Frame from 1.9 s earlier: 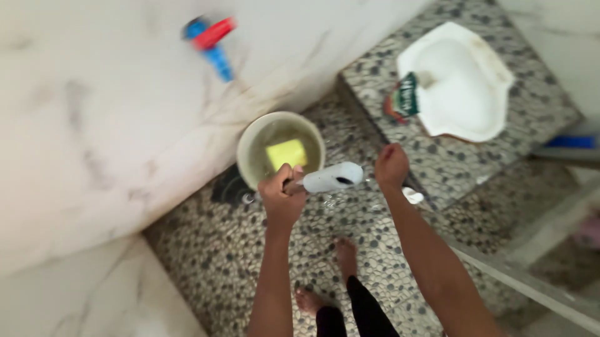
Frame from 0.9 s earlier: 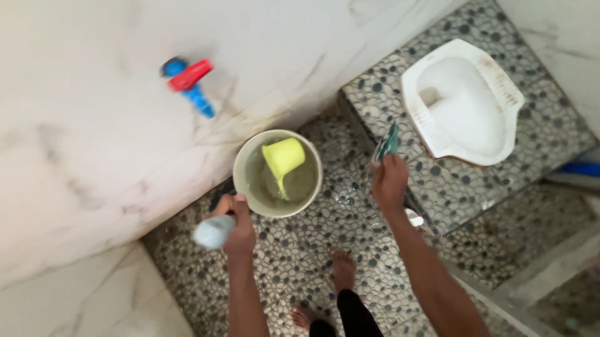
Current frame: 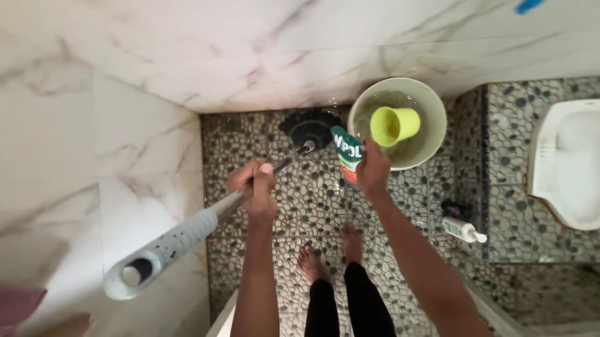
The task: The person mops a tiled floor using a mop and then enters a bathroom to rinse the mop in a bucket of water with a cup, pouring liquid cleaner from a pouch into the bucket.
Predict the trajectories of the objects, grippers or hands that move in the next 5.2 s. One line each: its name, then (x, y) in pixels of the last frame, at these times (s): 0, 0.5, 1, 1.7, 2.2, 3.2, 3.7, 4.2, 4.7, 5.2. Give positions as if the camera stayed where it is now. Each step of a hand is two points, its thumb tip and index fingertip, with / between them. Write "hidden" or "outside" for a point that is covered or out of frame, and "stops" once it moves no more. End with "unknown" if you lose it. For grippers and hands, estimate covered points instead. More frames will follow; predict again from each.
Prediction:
mop with dark head and metal handle: (251, 187) (243, 189) (263, 196) (339, 203) (341, 201) (341, 201) (341, 201) (341, 201) (341, 201) (342, 207)
green Wipol cleaner pouch: (348, 154) (337, 150) (337, 146) (333, 147) (337, 141) (341, 139) (350, 144) (354, 150) (357, 154) (367, 165)
left hand: (266, 165)/(258, 188) (252, 163)/(246, 186) (276, 170)/(274, 169) (350, 233)/(358, 229) (350, 162)/(327, 140) (358, 163)/(350, 151) (365, 169)/(355, 152) (368, 175)/(361, 161) (368, 179)/(363, 166) (356, 197)/(353, 210)
right hand: (368, 152)/(365, 142) (355, 145)/(350, 132) (355, 146)/(349, 135) (350, 143)/(347, 136) (354, 140)/(351, 124) (349, 126)/(347, 121) (358, 133)/(357, 127) (363, 139)/(362, 136) (367, 144)/(367, 140) (384, 164)/(385, 158)

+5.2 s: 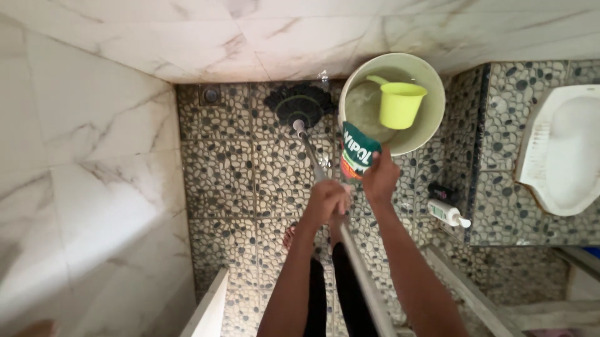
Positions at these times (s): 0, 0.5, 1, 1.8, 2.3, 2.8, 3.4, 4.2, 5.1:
mop with dark head and metal handle: (330, 198) (343, 129) (305, 87) (336, 182) (327, 200) (323, 210) (321, 221) (319, 222) (268, 218)
green Wipol cleaner pouch: (357, 154) (425, 172) (521, 137) stops
left hand: (345, 190)/(341, 203) (330, 111)/(341, 127) (319, 89)/(329, 95) (346, 157)/(347, 162) (318, 199)/(321, 198) (306, 145)/(306, 149) (308, 138)/(306, 146) (325, 205)/(323, 210) (263, 193)/(263, 199)
right hand: (377, 155)/(378, 148) (458, 184)/(455, 186) (545, 152)/(541, 155) (390, 173)/(379, 183) (331, 208)/(328, 215) (324, 211)/(335, 202) (324, 225)/(332, 220) (316, 224)/(325, 214) (257, 239)/(261, 241)

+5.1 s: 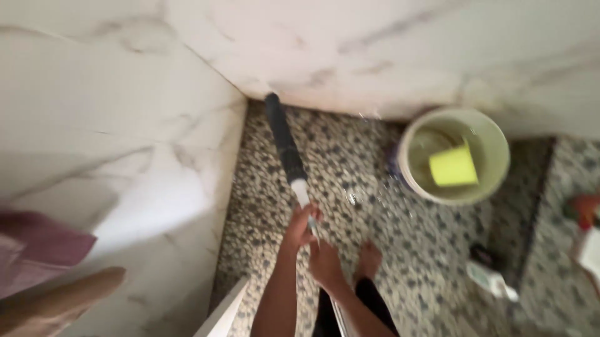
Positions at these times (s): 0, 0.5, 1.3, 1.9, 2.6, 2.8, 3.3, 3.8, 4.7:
mop with dark head and metal handle: (313, 227) (296, 222) (280, 219) (277, 214) (274, 218) (271, 216) (272, 207) (264, 207) (297, 223)
left hand: (314, 203)/(312, 208) (298, 199)/(296, 200) (282, 193)/(279, 194) (273, 191)/(275, 184) (271, 177)/(269, 186) (258, 169)/(256, 181) (273, 172)/(271, 176) (257, 160)/(256, 162) (295, 174)/(289, 178)
right hand: (306, 242)/(307, 245) (288, 238)/(293, 236) (276, 236)/(283, 233) (269, 226)/(276, 231) (262, 226)/(266, 233) (265, 226)/(273, 232) (261, 223)/(265, 226) (260, 217)/(271, 223) (462, 178)/(465, 184)

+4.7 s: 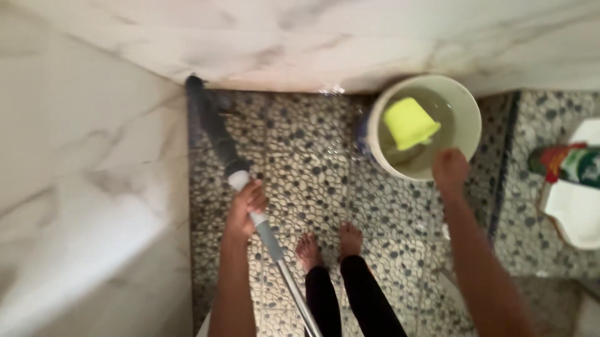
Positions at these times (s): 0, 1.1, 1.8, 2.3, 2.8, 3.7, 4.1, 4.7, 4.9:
mop with dark head and metal handle: (269, 241) (297, 226) (282, 204) (275, 210) (276, 224) (275, 224) (269, 242) (258, 225) (259, 236)
yellow plastic dipper cup: (411, 124) (415, 106) (291, 155) (258, 118) (290, 80) (403, 118) stops
left hand: (256, 183)/(249, 189) (289, 174)/(284, 178) (271, 160)/(275, 158) (267, 165)/(268, 169) (266, 172)/(266, 177) (262, 179)/(261, 185) (236, 186)/(236, 188) (247, 185)/(245, 187) (248, 192)/(244, 192)
right hand: (438, 151)/(440, 156) (412, 129)/(411, 137) (304, 188)/(311, 188) (268, 160)/(269, 151) (303, 138)/(308, 117) (264, 236)/(277, 244) (269, 256)/(281, 260) (247, 240)/(258, 232) (247, 253)/(255, 260)

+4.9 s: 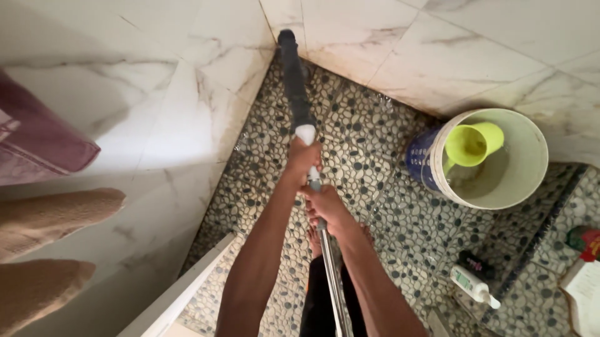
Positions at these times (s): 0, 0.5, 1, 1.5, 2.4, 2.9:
mop with dark head and metal handle: (315, 185) (314, 192) (314, 153) (406, 179) outside outside
left hand: (320, 144)/(317, 143) (311, 138)/(313, 136) (316, 114)/(312, 123) (348, 142)/(354, 149) outside outside
right hand: (301, 194)/(306, 202) (305, 198)/(318, 209) (310, 159)/(318, 161) (372, 264)/(393, 245) outside outside

